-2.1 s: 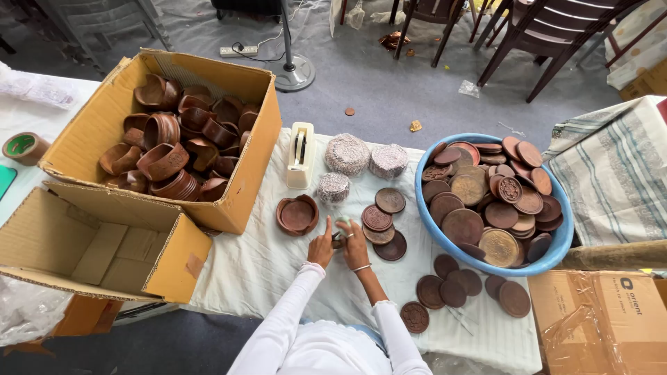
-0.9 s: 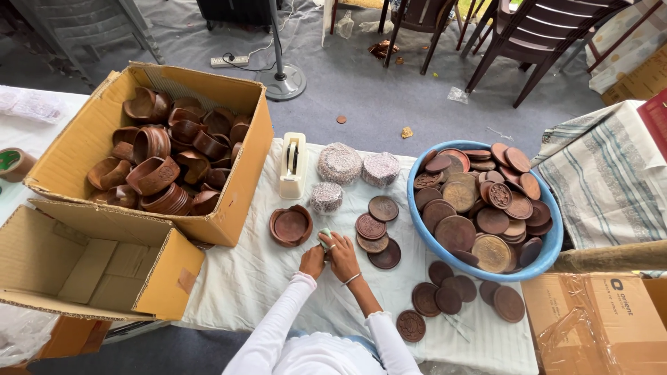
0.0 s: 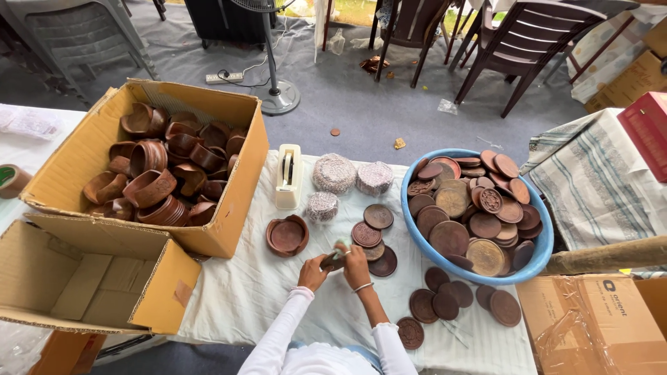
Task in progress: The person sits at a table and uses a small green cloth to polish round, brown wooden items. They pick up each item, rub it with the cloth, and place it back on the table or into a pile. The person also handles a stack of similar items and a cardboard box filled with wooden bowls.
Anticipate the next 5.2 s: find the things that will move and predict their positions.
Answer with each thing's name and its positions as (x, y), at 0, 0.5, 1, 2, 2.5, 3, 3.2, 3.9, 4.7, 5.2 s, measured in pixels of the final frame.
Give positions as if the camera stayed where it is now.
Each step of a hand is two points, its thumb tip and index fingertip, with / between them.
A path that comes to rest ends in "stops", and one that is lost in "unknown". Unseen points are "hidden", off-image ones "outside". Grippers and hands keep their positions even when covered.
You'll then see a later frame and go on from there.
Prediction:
small green cloth: (341, 248) (343, 258) (334, 249) (344, 258) (333, 253) (328, 257) (326, 259) (329, 259) (336, 260) (344, 276)
dark brown wooden coaster: (332, 260) (332, 263) (330, 269) (332, 266) (330, 270) stops
left hand: (332, 268)/(329, 259) (330, 269)/(325, 259) (325, 271)/(326, 258) (332, 271)/(327, 260) (329, 270)/(325, 261) (324, 267)/(323, 259) (324, 271)/(323, 257) (330, 272)/(327, 264) (333, 271)/(327, 261) (335, 265)/(321, 248)
right hand: (346, 260)/(338, 244) (342, 254)/(341, 246) (334, 260)/(329, 243) (345, 259)/(342, 250) (331, 261)/(327, 246) (326, 269)/(315, 253) (327, 265)/(319, 249) (332, 266)/(326, 252) (335, 264)/(333, 251) (344, 266)/(345, 254)

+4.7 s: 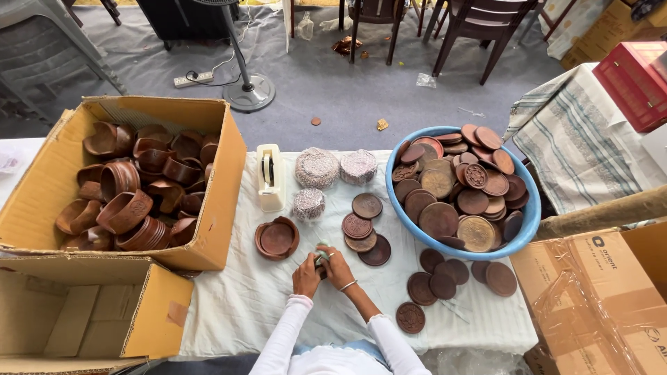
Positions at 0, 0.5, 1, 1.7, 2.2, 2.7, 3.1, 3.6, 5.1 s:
small green cloth: (322, 255) (332, 270) (326, 267) (334, 260) (327, 267) (315, 273) (324, 258) (312, 276) (321, 259)
left hand: (322, 266)/(314, 257) (323, 260)/(307, 245) (305, 258)/(329, 252) (304, 264)/(332, 259) (307, 261)/(326, 255) (304, 262)/(321, 255) (300, 261)/(325, 252) (301, 258)/(319, 255) (310, 260)/(326, 256)
right hand: (322, 260)/(318, 247) (331, 260)/(331, 248) (326, 267)/(325, 251) (331, 266)/(336, 249) (327, 273)/(325, 254) (316, 278)/(310, 261) (322, 262)/(326, 246) (311, 280)/(306, 260) (320, 260)/(323, 240)

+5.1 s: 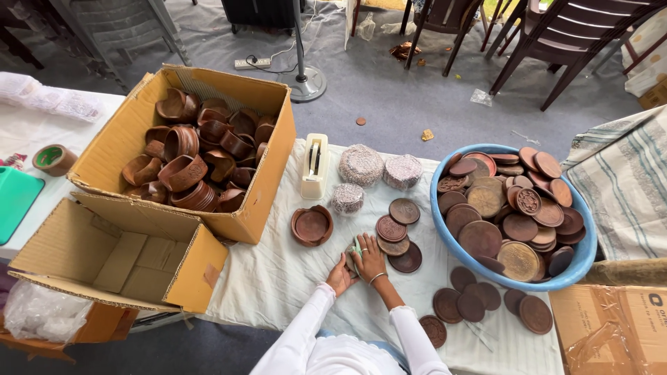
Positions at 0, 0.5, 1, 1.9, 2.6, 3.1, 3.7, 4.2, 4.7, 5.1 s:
small green cloth: (354, 251) (346, 272) (371, 271) (373, 272) (387, 241) (376, 258) (375, 262) (357, 271) stops
dark brown wooden coaster: (354, 259) (358, 258) (309, 221) (311, 223) (311, 223) (312, 221) (315, 226) (315, 227) stops
reddish-brown wooden coaster: (391, 228) (391, 228) (391, 228) (391, 228) (387, 228) (381, 241) (377, 251) (360, 255) stops
left hand: (343, 250)/(358, 250) (340, 246)/(353, 248) (317, 218)/(320, 207) (315, 235)/(322, 216) (314, 237)/(321, 215) (316, 237)/(323, 213) (316, 238)/(322, 216) (318, 232)/(320, 211) (313, 231)/(315, 210) (346, 197)/(347, 185)
right hand: (353, 252)/(359, 234) (342, 279)/(340, 259) (373, 258)/(375, 256) (372, 259)/(375, 256) (377, 250)/(381, 230) (385, 263)/(379, 246) (387, 271)/(384, 252) (364, 282)/(361, 259) (359, 278)/(360, 252) (361, 275)/(364, 254)

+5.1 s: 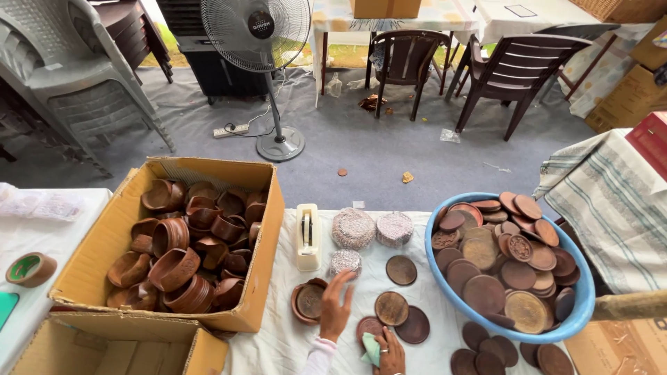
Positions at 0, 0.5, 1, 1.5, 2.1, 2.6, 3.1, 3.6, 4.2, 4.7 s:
small green cloth: (371, 349) (374, 343) (370, 343) (366, 343) (374, 362) (358, 367) (372, 352) (363, 349) (369, 336) (371, 347)
reddish-brown wooden coaster: (370, 331) (374, 330) (371, 333) (368, 337) stops
right hand: (377, 358)/(376, 334) (390, 366)/(391, 344) outside/(390, 356) (370, 368)/(375, 339) (381, 374)/(381, 345) (357, 373)/(362, 343) (378, 336)/(378, 323) (364, 351)/(362, 329) (367, 344)/(365, 321) (366, 357)/(368, 328)

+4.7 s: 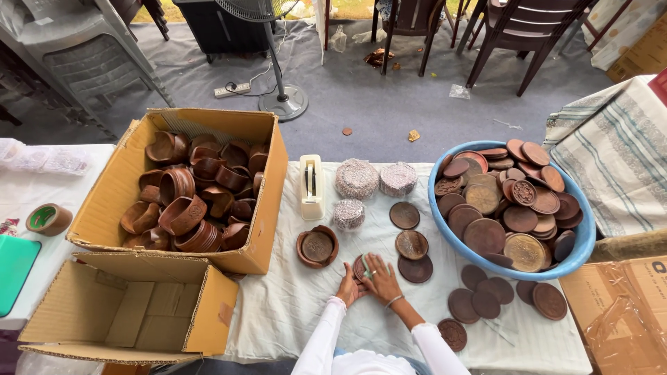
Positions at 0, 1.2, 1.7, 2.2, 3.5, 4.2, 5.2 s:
right hand: (362, 279)/(364, 255) (355, 295)/(355, 269) (350, 280)/(350, 257) (354, 274)/(358, 251) (363, 283)/(371, 260) (367, 277)/(370, 254) (359, 287)/(361, 261)

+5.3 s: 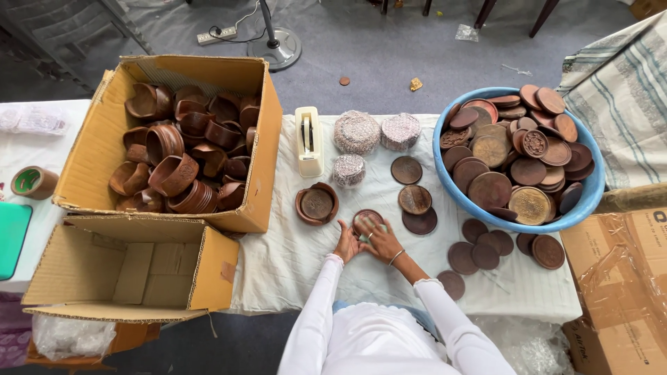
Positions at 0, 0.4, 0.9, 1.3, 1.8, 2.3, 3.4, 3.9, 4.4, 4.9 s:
left hand: (338, 219)/(365, 220) (340, 219)/(368, 221) (358, 222)/(367, 220) (365, 235)/(361, 225) (364, 242)/(362, 230) (366, 241)/(363, 230) (366, 232)/(362, 224) stops
right hand: (359, 243)/(360, 218) (361, 241)/(362, 215) (360, 232)/(360, 210) (357, 237)/(347, 218) (364, 224)/(362, 213) (373, 221)/(375, 214) (374, 222)/(376, 211) (370, 223)/(371, 215) (367, 230)/(359, 218) (365, 225)/(362, 215)

